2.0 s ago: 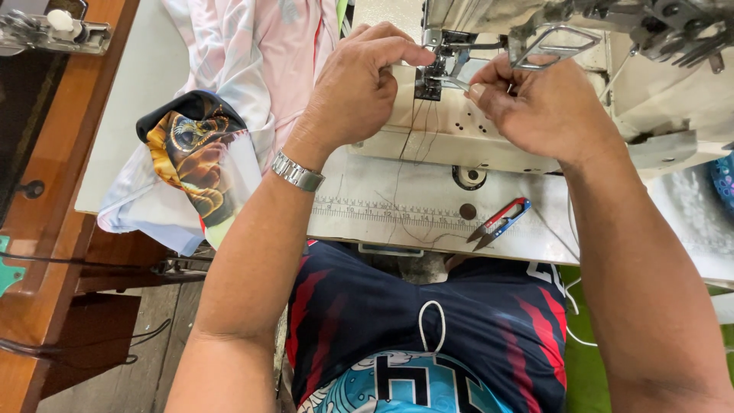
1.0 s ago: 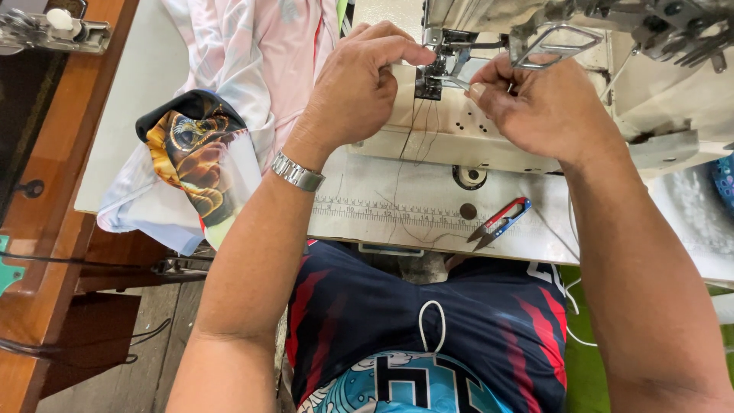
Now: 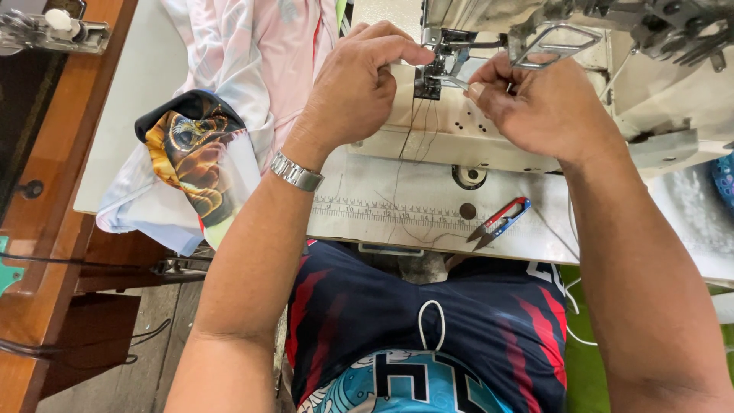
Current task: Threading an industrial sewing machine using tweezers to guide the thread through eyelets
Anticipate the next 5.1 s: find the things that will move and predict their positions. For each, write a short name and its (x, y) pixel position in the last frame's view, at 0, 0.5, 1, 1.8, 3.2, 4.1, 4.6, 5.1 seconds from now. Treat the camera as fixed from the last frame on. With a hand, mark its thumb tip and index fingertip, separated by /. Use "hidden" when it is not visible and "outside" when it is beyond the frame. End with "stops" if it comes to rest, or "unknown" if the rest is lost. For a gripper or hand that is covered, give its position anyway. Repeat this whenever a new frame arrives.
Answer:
left hand: (375, 76)/(428, 62) (373, 80)/(432, 65) (371, 80)/(432, 65) (371, 81)/(430, 64) (373, 75)/(425, 58) (317, 44)/(335, 26) (327, 63)/(346, 49) (327, 65)/(349, 52)

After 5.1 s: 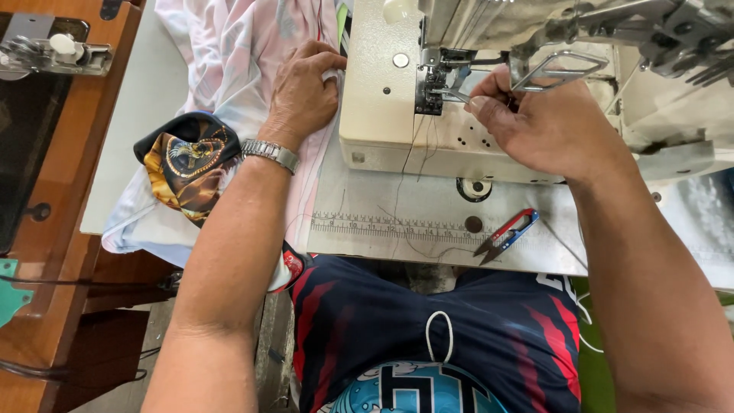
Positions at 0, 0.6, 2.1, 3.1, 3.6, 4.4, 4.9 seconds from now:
metal tweezers: (461, 98) (466, 96) (495, 168) hidden hidden (502, 225) (502, 225)
red and blue thread snips: (507, 235) (507, 235) (507, 235) (507, 235) (507, 235) (501, 250) (496, 262)
thin dark sewing thread: (411, 147) (413, 145) (423, 131) (427, 160) (427, 163) (432, 152) (440, 156)
left hand: (327, 80)/(349, 65) (329, 78)/(348, 65) (459, 183)/(465, 144) (474, 234)/(482, 236) (481, 234)/(484, 241) (455, 216)/(461, 220) (492, 219)/(480, 222)
right hand: (480, 100)/(481, 117) (484, 97)/(490, 116) (504, 173)/(497, 168) (476, 221)/(469, 204) (476, 247)/(484, 223) (515, 262)/(509, 258) (513, 235)/(482, 264)

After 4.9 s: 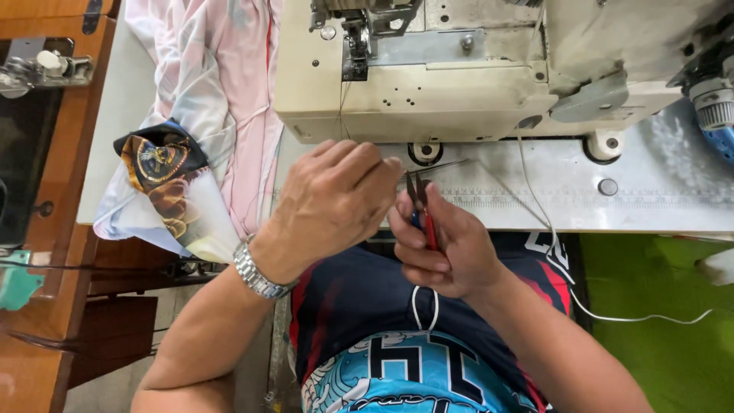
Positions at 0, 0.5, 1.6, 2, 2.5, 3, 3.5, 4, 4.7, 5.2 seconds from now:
metal tweezers: (442, 165) (442, 165) (442, 165) (442, 165) (442, 165) (442, 165) (442, 165) (425, 159) (401, 150) (403, 149)
red and blue thread snips: (423, 215) (431, 208) hidden hidden (432, 187) (428, 157) (432, 168) (436, 182) stops
left hand: (399, 169)/(390, 173) (382, 174)/(387, 176) (364, 146)/(368, 142) (374, 146)/(377, 143) (401, 149)/(405, 146) (391, 153)/(394, 149) (380, 143)/(382, 135) (357, 136)/(363, 128) (362, 134)/(370, 125) (369, 138)/(373, 131)
right hand: (433, 186)/(406, 215) (435, 180)/(423, 207) (428, 184)/(424, 171) (452, 185)/(452, 181) (434, 159)/(410, 161) (439, 170)/(436, 177) (448, 171)/(439, 168) (442, 158)/(434, 148) (414, 162)/(407, 154) (414, 163)/(408, 158)

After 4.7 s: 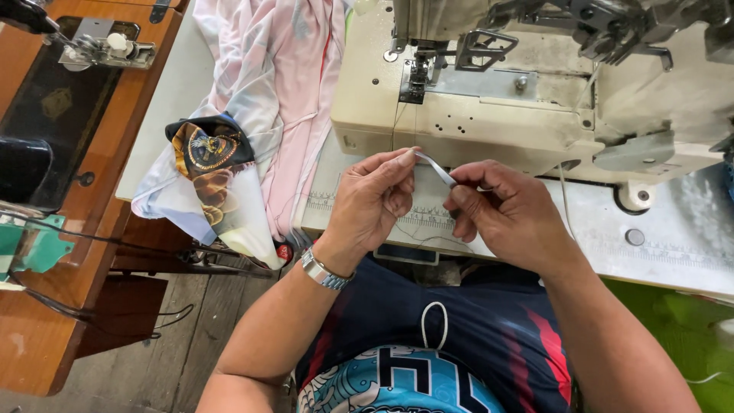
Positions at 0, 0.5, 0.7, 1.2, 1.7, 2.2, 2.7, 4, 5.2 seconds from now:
metal tweezers: (444, 176) (446, 175) (448, 177) (587, 135) (452, 103) (448, 100) stops
left hand: (408, 155)/(415, 148) (413, 160)/(417, 154) (415, 161)/(418, 156) (352, 140)/(362, 121) (374, 72)/(409, 71) (377, 73)/(415, 75) stops
right hand: (456, 190)/(449, 180) (456, 190)/(450, 185) (457, 192)/(452, 186) (594, 151)/(587, 147) (470, 105)/(460, 101) (470, 103)/(465, 106) stops

